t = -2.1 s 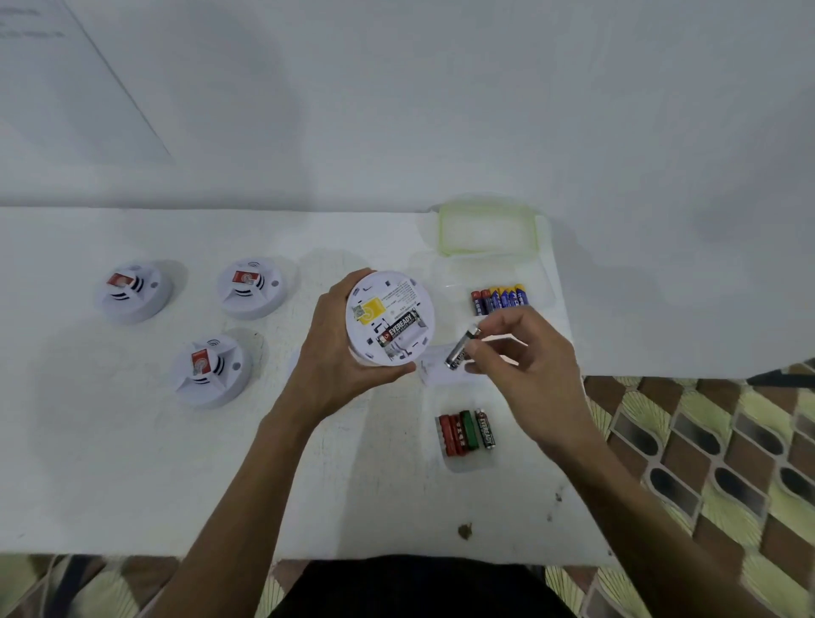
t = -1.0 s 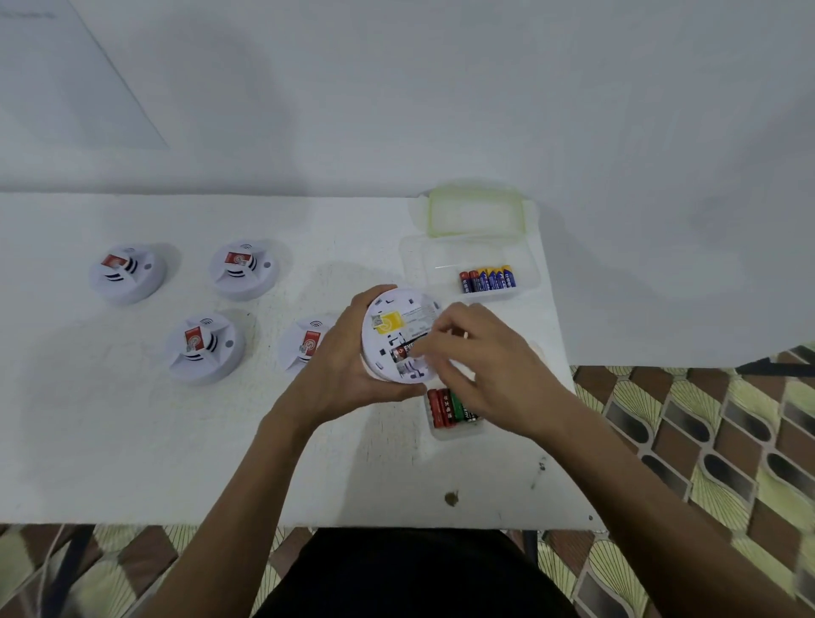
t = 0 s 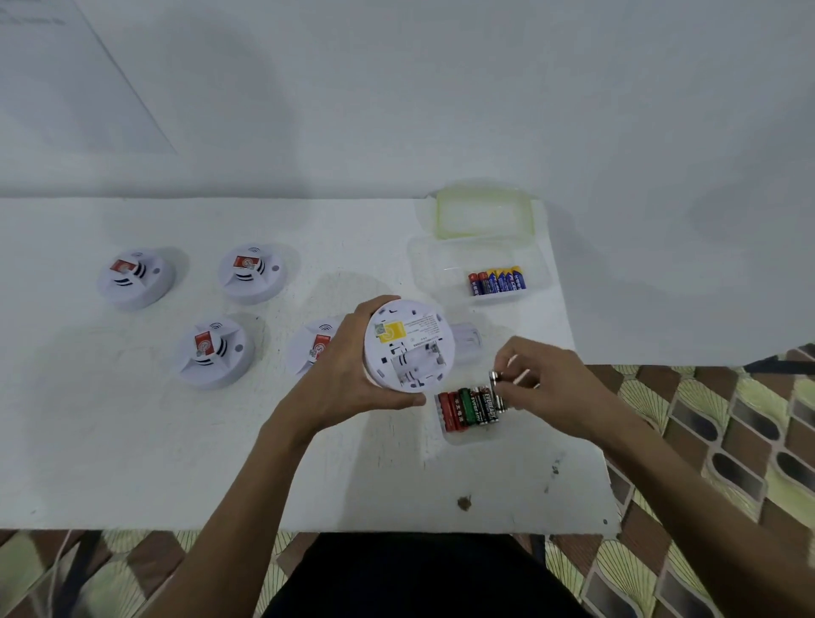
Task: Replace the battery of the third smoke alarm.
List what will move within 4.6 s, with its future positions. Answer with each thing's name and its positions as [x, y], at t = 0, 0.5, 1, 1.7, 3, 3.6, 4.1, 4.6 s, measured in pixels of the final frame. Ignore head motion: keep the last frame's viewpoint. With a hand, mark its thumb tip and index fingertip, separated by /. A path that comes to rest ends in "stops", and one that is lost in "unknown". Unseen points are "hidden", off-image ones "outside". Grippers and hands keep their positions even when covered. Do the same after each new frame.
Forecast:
white smoke alarm: [409, 345] [401, 342] [395, 333] [390, 323] [393, 314] [390, 315] [384, 306] [388, 301]
blue and red battery: [475, 284] [475, 284] [475, 284] [469, 260] [393, 300] stops
blue and red battery: [484, 283] [484, 283] [484, 283] hidden hidden hidden [460, 257] [408, 321]
left hand: [426, 399]/[403, 304] [420, 393]/[394, 301] [415, 383]/[389, 291] [413, 369]/[382, 280] [420, 364]/[388, 268] [412, 361]/[380, 272] [408, 351]/[370, 264] [415, 344]/[375, 255]
right hand: [495, 387]/[500, 379] [499, 387]/[502, 389] [490, 271]/[481, 266] [475, 261]/[478, 252] [432, 289]/[403, 277] [484, 289]/[484, 279] [468, 254]/[479, 250] [422, 312]/[429, 299]

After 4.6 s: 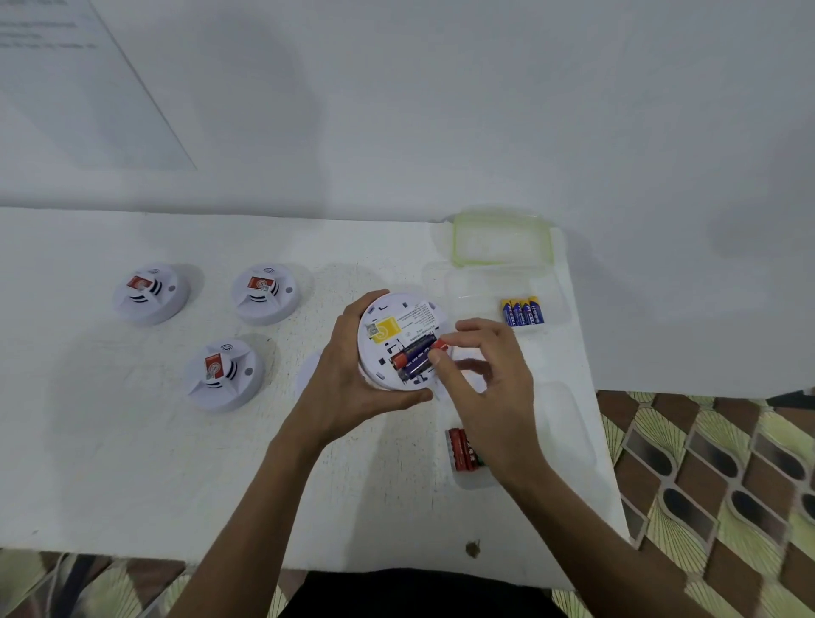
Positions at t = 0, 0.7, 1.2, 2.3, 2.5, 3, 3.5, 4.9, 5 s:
white smoke alarm: [402, 340] [386, 347] [383, 350] [371, 348] [371, 345] [366, 350] [339, 354] [332, 327] [339, 326]
blue and red battery: [422, 361] [389, 371] [389, 371] [389, 371] [389, 371] [389, 371] hidden hidden hidden
white mounting plate: [466, 372] [466, 372] [451, 378] [455, 339] [434, 321] [358, 350] [304, 356] hidden hidden
left hand: [429, 387]/[391, 291] [413, 393]/[371, 302] [406, 397]/[365, 307] [397, 394]/[355, 305] [395, 391]/[355, 302] [391, 387]/[367, 299] [366, 386]/[353, 302] [362, 360]/[330, 285] [366, 368]/[331, 277]
right hand: [437, 352]/[444, 337] [453, 347]/[445, 344] [456, 370]/[486, 366] [465, 334]/[483, 338] [453, 312]/[470, 327] [382, 383]/[398, 366] [348, 377]/[356, 361] [319, 340]/[345, 296] [337, 336]/[351, 291]

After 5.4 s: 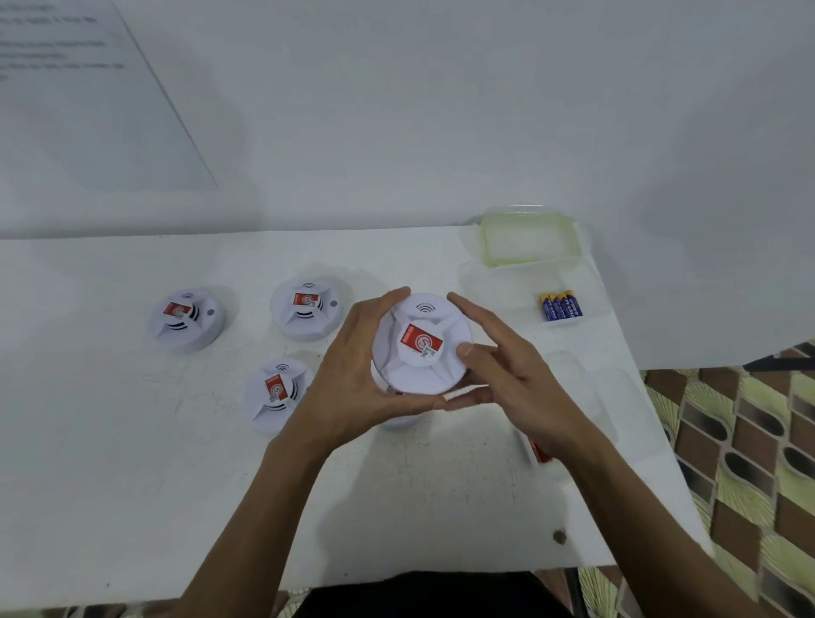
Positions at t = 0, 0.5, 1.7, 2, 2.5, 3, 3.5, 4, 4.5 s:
white smoke alarm: [422, 344] [383, 357] [370, 358] [369, 354] [375, 357] stops
left hand: [447, 403]/[411, 290] [386, 395]/[383, 331] [360, 410]/[354, 326] [372, 390]/[362, 306] [372, 400]/[360, 306] stops
right hand: [461, 343]/[449, 294] [426, 358]/[409, 312] [415, 358]/[400, 314] [392, 400]/[403, 311] stops

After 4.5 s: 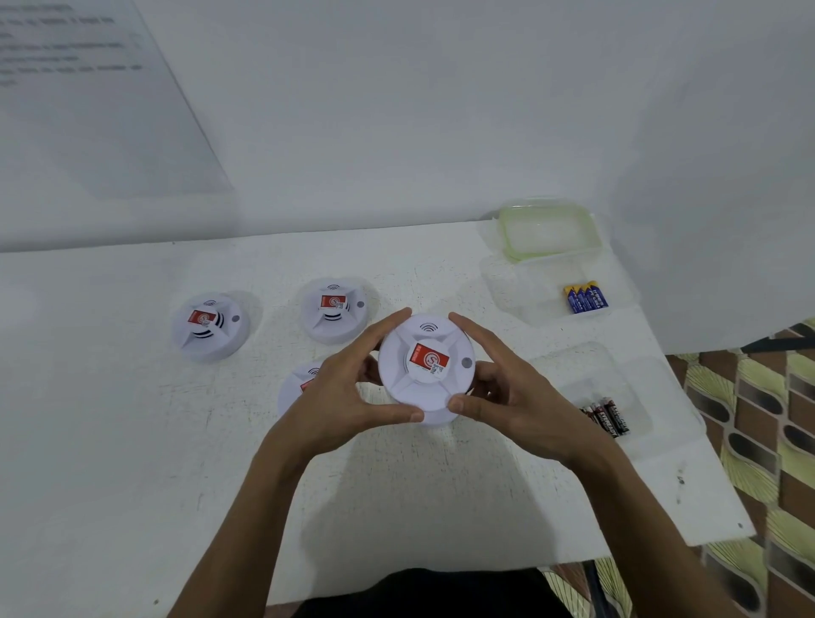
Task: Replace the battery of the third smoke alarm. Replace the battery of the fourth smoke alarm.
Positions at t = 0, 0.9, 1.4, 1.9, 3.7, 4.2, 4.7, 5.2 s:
white smoke alarm: [427, 362] [427, 362] [432, 316] [449, 296] stops
white smoke alarm: [335, 310] [335, 310] [335, 310] [335, 310] [376, 318] [446, 337] [457, 363] [433, 361]
white mounting plate: hidden hidden hidden hidden [400, 315] [446, 336] [455, 362] [453, 342]
left hand: [431, 404]/[412, 310] [429, 405]/[411, 312] [431, 356]/[408, 284] [442, 331]/[431, 279] [404, 367]/[368, 273] [458, 357]/[431, 284] [485, 407]/[454, 311] [464, 391]/[437, 310]
right hand: [447, 397]/[451, 313] [448, 397]/[454, 312] [452, 340]/[460, 288] [469, 318]/[468, 289] [406, 314]/[413, 293] [431, 377]/[471, 301] [463, 362]/[484, 337] [459, 356]/[470, 356]

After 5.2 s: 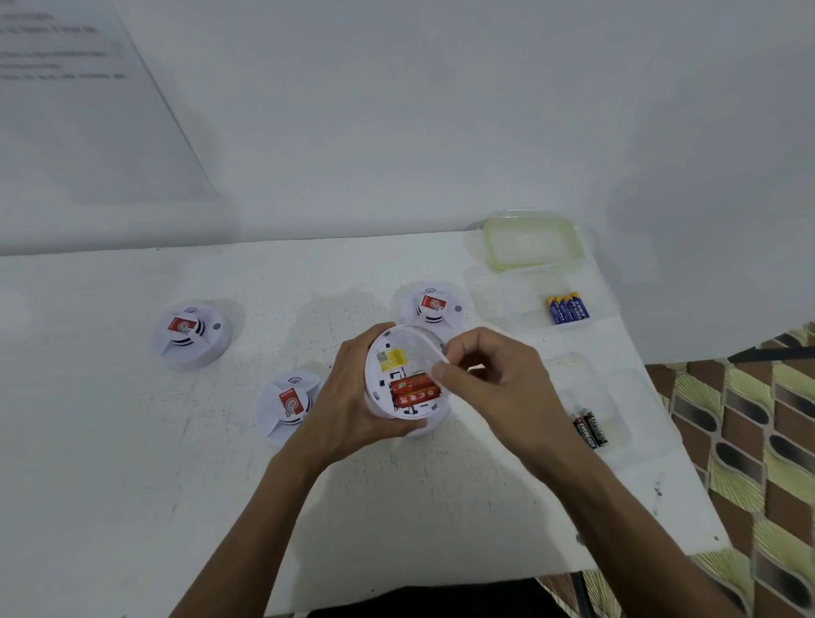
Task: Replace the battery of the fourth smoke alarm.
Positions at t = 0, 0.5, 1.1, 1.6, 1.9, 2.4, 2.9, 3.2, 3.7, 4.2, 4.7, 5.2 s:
white smoke alarm: [406, 372] [391, 358] [397, 357] [401, 350] [410, 352] [482, 365] [503, 363] [499, 366] [486, 374] [471, 388] [504, 372] [505, 369]
white mounting plate: [430, 353] [459, 353] [490, 368] stops
red battery: [416, 396] [416, 396] [416, 396] [411, 378] [427, 379] [597, 387] [607, 425] [601, 422] stops
red battery: [411, 384] [411, 384] [411, 384] [411, 384] [411, 384] [411, 384] [411, 384] [411, 384] [522, 401] [579, 388] [622, 379] [620, 419]
left hand: [438, 403]/[412, 321] [417, 402]/[379, 312] [417, 399]/[384, 313] [425, 380]/[390, 306] [433, 377]/[399, 313] [502, 412]/[478, 321] [529, 407]/[489, 315] [525, 408]/[493, 318] [536, 405]/[490, 319] [520, 446]/[492, 346] [526, 430]/[485, 327] [532, 423]/[483, 322]
right hand: [432, 368]/[443, 367] [474, 360]/[475, 362] [438, 354]/[444, 352] [422, 367]/[434, 357] [433, 373]/[449, 365] [587, 374]/[597, 372] [599, 410]/[591, 407] [601, 386]/[594, 386] [481, 388]/[471, 382] [497, 405]/[479, 405] [593, 372]/[603, 358] [610, 404]/[604, 403]

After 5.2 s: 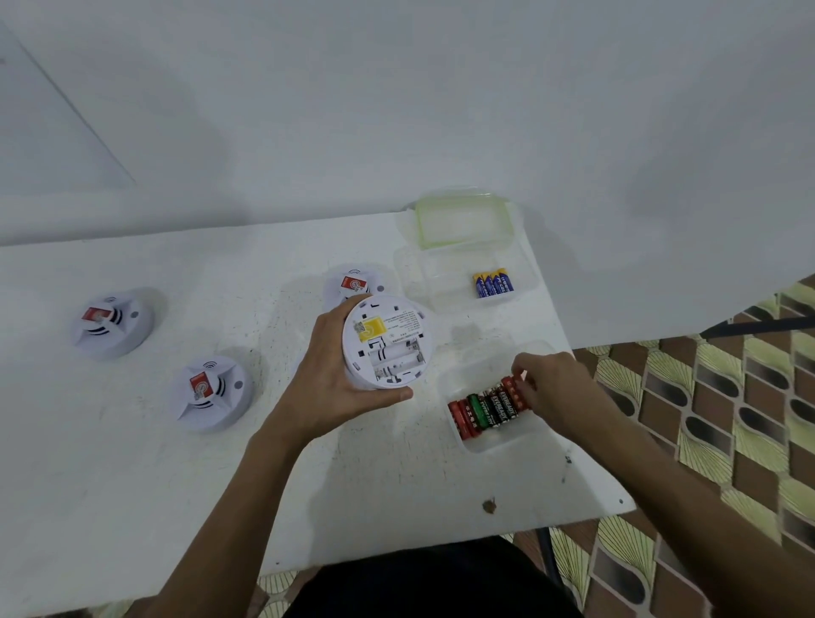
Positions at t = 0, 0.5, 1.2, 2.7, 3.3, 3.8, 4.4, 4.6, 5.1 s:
white smoke alarm: [387, 342] [378, 344] [366, 341] [336, 341] [334, 348] [330, 335] [313, 323] [303, 324] [290, 334]
blue and yellow battery: [480, 285] [480, 285] [480, 281] [265, 339] stops
blue and yellow battery: [489, 284] [489, 284] hidden hidden [485, 279] [425, 264] [336, 347] [320, 348] [303, 356]
left hand: [410, 393]/[372, 297] [403, 393]/[362, 300] [390, 392]/[353, 299] [350, 389]/[322, 300] [347, 380]/[328, 301] [347, 377]/[319, 297] [335, 368]/[297, 282] [315, 360]/[294, 297] [314, 379]/[270, 295]
right hand: [520, 375]/[516, 375] [516, 287]/[506, 290] [489, 281]/[479, 270] [419, 285]/[404, 275] [484, 292]/[481, 278] [428, 263]/[439, 253] [349, 342]/[355, 331] [338, 345]/[341, 330] [380, 330]/[373, 313]

